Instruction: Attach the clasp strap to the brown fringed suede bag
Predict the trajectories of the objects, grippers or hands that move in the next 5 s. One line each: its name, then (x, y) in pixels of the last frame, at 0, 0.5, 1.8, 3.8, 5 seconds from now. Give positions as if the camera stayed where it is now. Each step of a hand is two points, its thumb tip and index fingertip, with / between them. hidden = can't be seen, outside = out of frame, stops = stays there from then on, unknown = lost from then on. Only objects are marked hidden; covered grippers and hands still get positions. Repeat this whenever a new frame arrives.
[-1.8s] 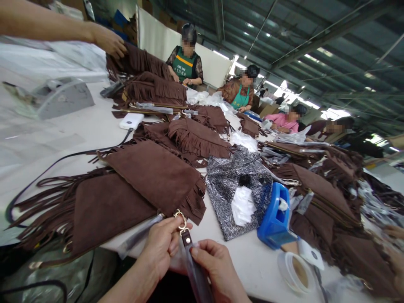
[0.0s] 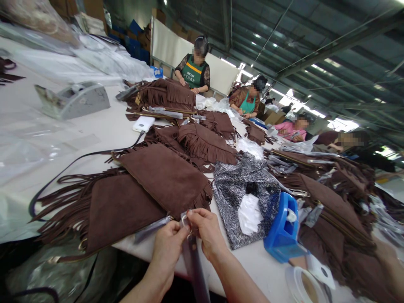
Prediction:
brown clasp strap with clear plastic sleeve: (193, 261) (186, 261) (186, 279) (184, 238) (192, 254)
right hand: (189, 213)/(188, 216) (191, 217)/(188, 219) (189, 215)/(190, 212) (295, 257)/(289, 262) (185, 220)/(192, 225)

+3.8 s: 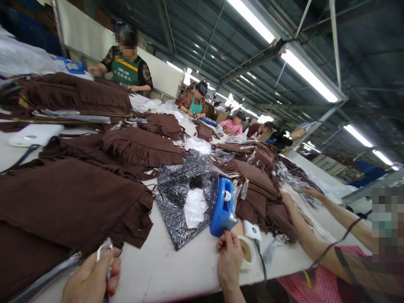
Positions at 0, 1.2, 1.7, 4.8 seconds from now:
brown clasp strap with clear plastic sleeve: (107, 268) (114, 282) (129, 281) (114, 251)
left hand: (111, 246)/(114, 253) (107, 246)/(121, 253) (117, 244)/(128, 249) unknown
right hand: (228, 229)/(227, 235) (104, 245)/(117, 246) (111, 246)/(118, 250) (119, 244)/(118, 251)

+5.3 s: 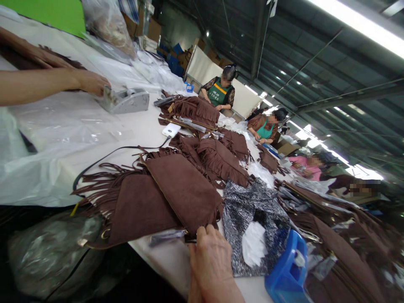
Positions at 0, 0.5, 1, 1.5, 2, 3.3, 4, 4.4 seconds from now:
brown clasp strap with clear plastic sleeve: (207, 258) (209, 275) (207, 271) (204, 272) (189, 260) (174, 278) (168, 282) (168, 283)
right hand: (201, 242)/(196, 239) (206, 239)/(201, 243) (201, 237)/(206, 240) (200, 237)/(204, 238) (211, 246)/(207, 251) (180, 278)/(173, 278) (180, 281)/(172, 281) (180, 282)/(173, 283)

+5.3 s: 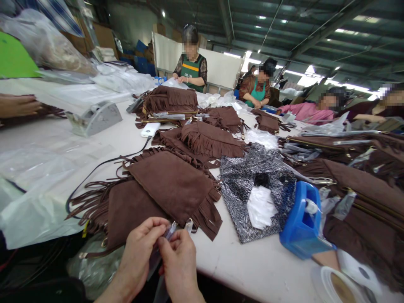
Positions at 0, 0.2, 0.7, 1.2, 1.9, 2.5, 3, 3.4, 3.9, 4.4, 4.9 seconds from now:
brown clasp strap with clear plastic sleeve: (163, 282) (164, 283) (165, 277) (166, 274) (165, 270) (169, 264) (171, 266) (168, 268) (176, 271) (176, 273) (171, 272)
left hand: (167, 226)/(166, 226) (169, 222)/(166, 225) (166, 222)/(165, 225) (164, 225)/(164, 230) (168, 232)/(167, 228) (167, 232)/(168, 229) (166, 233)/(168, 227) (179, 234)/(179, 236) (175, 234)/(176, 240) (177, 232)/(177, 246) (175, 233)/(174, 247)
right hand: (159, 237)/(166, 242) (167, 239)/(170, 245) (173, 238)/(175, 245) (175, 237)/(175, 244) (178, 234)/(175, 237) (172, 225)/(168, 229) (172, 228)/(168, 229) (174, 226)/(170, 230) (180, 227)/(180, 234) (179, 228)/(180, 236) (176, 227)/(181, 233)

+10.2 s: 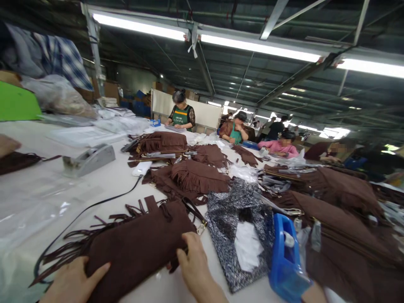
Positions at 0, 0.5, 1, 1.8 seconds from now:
brown fringed suede bag: (139, 248) (133, 255) (142, 225) (149, 224)
right hand: (180, 249)/(180, 238) (191, 239)/(202, 224) (186, 260)/(188, 250) (186, 298)/(182, 299)

